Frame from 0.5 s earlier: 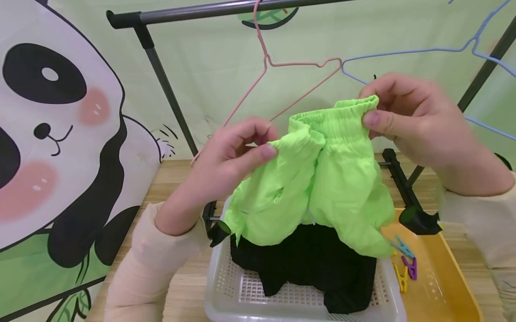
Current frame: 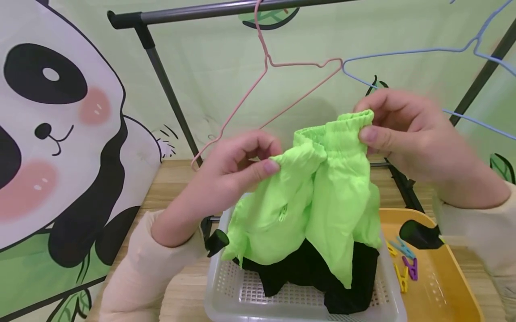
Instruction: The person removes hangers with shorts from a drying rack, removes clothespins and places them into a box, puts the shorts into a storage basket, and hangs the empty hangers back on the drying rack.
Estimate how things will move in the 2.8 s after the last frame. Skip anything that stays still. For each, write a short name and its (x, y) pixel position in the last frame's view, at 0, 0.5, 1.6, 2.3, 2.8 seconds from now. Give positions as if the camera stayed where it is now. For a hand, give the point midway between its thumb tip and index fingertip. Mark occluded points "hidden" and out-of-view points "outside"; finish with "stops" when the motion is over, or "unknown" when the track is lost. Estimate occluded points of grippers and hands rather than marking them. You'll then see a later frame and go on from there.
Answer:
neon green shorts: (310, 199) (307, 240) (304, 254) stops
left hand: (273, 166) (272, 196) (252, 202) (239, 206) (235, 208)

